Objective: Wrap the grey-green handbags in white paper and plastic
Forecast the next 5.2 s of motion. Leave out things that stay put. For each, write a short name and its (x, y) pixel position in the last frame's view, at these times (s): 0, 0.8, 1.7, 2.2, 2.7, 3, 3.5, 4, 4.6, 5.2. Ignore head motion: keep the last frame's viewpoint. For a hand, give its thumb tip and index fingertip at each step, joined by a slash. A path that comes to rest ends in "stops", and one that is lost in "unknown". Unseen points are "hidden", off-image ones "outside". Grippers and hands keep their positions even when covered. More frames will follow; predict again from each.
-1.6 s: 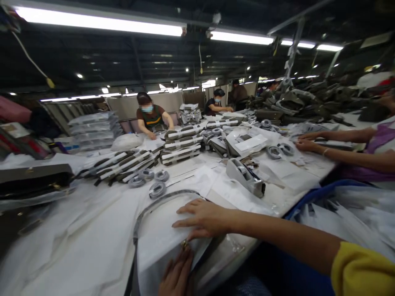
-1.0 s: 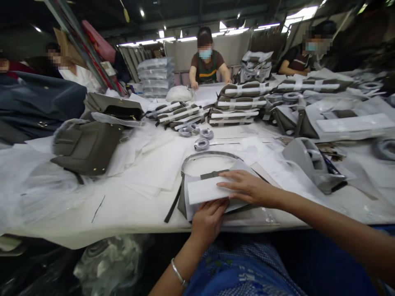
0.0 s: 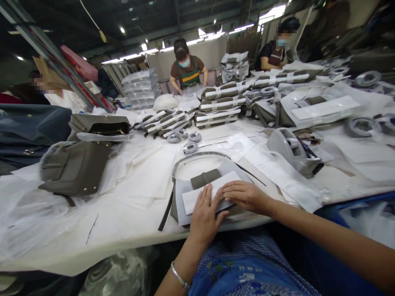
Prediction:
white foam roll: hidden hidden hidden hidden (319, 196) (308, 191) (281, 212) (226, 209) hidden hidden
right hand: (230, 201)/(222, 199) (258, 200)/(256, 186) (297, 214)/(285, 203) unknown

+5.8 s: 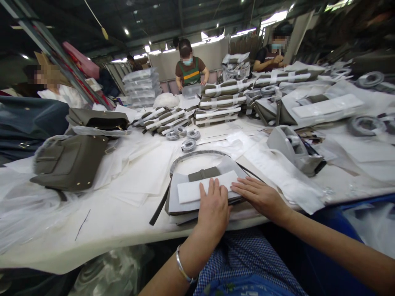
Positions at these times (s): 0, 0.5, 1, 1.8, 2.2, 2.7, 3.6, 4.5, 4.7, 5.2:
grey-green handbag: (207, 191) (208, 191) (204, 193) (195, 173) (194, 170) (196, 168) (197, 170) (200, 167) (200, 166) (198, 169)
flat white foam pad: (208, 187) (208, 189) (203, 188) (163, 195) (159, 196) (160, 192) (157, 196) (162, 190) stops
white paper strip: hidden hidden hidden (238, 171) (230, 169) (278, 161) (256, 177) (242, 169) (243, 165) (246, 162)
left hand: (228, 203)/(226, 187) (226, 200)/(230, 185) (221, 199)/(227, 185) (191, 192)/(177, 175) (189, 190)/(176, 175) (189, 190)/(177, 172) stops
right hand: (245, 194)/(229, 188) (264, 190)/(264, 173) (250, 189)/(241, 189) (241, 171)/(237, 178) (230, 164)/(227, 165) (288, 153)/(282, 159) (261, 179)/(264, 184) (225, 141)/(223, 143) (231, 132)/(231, 133) (246, 159)/(243, 154)

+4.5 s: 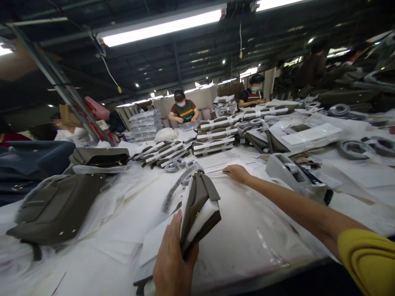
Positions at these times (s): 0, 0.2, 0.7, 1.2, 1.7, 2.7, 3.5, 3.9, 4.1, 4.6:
grey-green handbag: (199, 206) (200, 204) (198, 208) (201, 211) (202, 217) (207, 228) (213, 235) (213, 234) (211, 233) (204, 222)
flat white foam pad: (157, 240) (157, 238) (156, 237) (158, 243) (159, 244) (205, 225) (212, 234) (212, 233) (211, 232) (203, 225)
white paper strip: (247, 201) (247, 197) (249, 195) (254, 202) (265, 243) (246, 190) (227, 195) (221, 191) (220, 193) (225, 205)
left hand: (186, 237)/(176, 215) (186, 236)/(175, 214) (187, 236)/(177, 213) (193, 237)/(183, 213) (196, 238)/(188, 214) (225, 242)/(231, 222) (236, 249)/(238, 232) (235, 249)/(238, 232) (234, 249)/(237, 231) (223, 234)/(227, 218)
right hand: (224, 171)/(223, 173) (229, 162)/(229, 162) (248, 191)/(244, 186) (260, 213)/(261, 211) (255, 234)/(251, 231) (261, 196)/(254, 190) (210, 204)/(215, 196) (209, 197)/(217, 194) (214, 196)/(215, 193) (240, 216)/(228, 216)

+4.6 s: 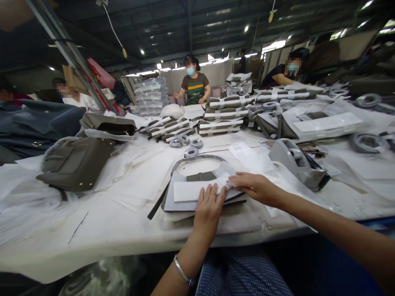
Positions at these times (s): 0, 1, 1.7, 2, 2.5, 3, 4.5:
white paper strip: (225, 177) (226, 181) (231, 187) (231, 186) (233, 183) (231, 182) (234, 182)
left hand: (219, 200)/(225, 188) (224, 201)/(230, 188) (219, 201)/(230, 189) (222, 209)/(231, 189) (230, 202)/(234, 190) (230, 202)/(234, 190) (231, 205)/(236, 194)
right hand: (237, 187)/(226, 185) (213, 177)/(214, 176) (234, 197)/(225, 183) (234, 203)/(226, 184) (236, 203)/(227, 183) (261, 229)/(252, 222) (256, 231)/(244, 231)

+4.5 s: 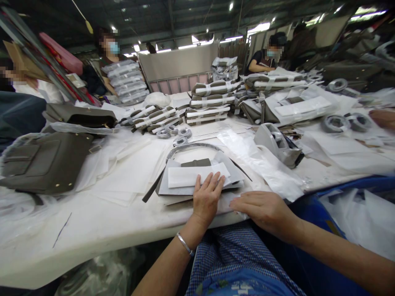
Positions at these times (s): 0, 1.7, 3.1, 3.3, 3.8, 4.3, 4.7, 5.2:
white paper strip: (222, 167) (221, 170) (221, 172) (221, 171) (220, 171) (222, 177) (223, 176) (221, 173)
piece of clear tape: hidden (289, 137) (314, 171) (314, 169) (240, 175) (220, 175) stops
right hand: (242, 207)/(232, 209) (289, 135)/(290, 140) (318, 166)/(315, 167) (326, 170)/(315, 169) (243, 177)/(249, 176) (222, 174)/(224, 172) (220, 174)/(219, 173) (216, 174)/(217, 170)

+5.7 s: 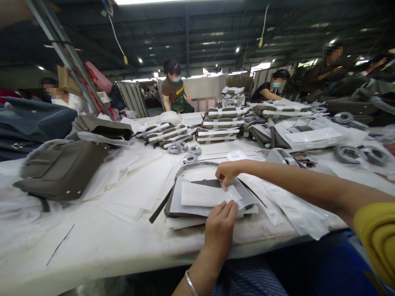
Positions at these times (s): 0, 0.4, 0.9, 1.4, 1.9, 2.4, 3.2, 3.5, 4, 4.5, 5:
grey-green handbag: (209, 197) (209, 199) (210, 199) (207, 198) (210, 195) (211, 193) (205, 186) (205, 186) (204, 185) (207, 177) (215, 195)
flat white foam pad: (208, 196) (209, 196) (209, 196) (207, 195) (209, 193) (210, 193) (199, 183) (199, 183) (198, 181) (199, 173) (215, 194)
white foam roll: hidden hidden hidden hidden hidden hidden (210, 193) (210, 194) (207, 194) (212, 181) hidden
white paper strip: (233, 194) (233, 193) (233, 194) (233, 185) (232, 186) (235, 190) (223, 173) (223, 172) (222, 170) (224, 158) hidden
white paper strip: hidden hidden hidden hidden hidden hidden (259, 188) (258, 185) (246, 215) (224, 213) (213, 171)
left hand: (234, 213)/(238, 204) (233, 213)/(238, 204) (233, 214)/(238, 204) (229, 215)/(232, 199) (197, 214)/(203, 199) (198, 217)/(201, 202) (191, 211)/(189, 194) (191, 210)/(189, 195) (190, 209)/(187, 193) (193, 199)/(192, 186) (211, 217)/(217, 208)
right hand: (224, 192)/(224, 184) (220, 177)/(218, 174) (224, 195)/(213, 179) (234, 213)/(223, 195) (247, 203)/(230, 194) (237, 223)/(237, 229) (257, 203)/(253, 205) (256, 194)/(253, 190) (238, 202)/(235, 196) (201, 199)/(195, 191) (217, 177)/(215, 178)

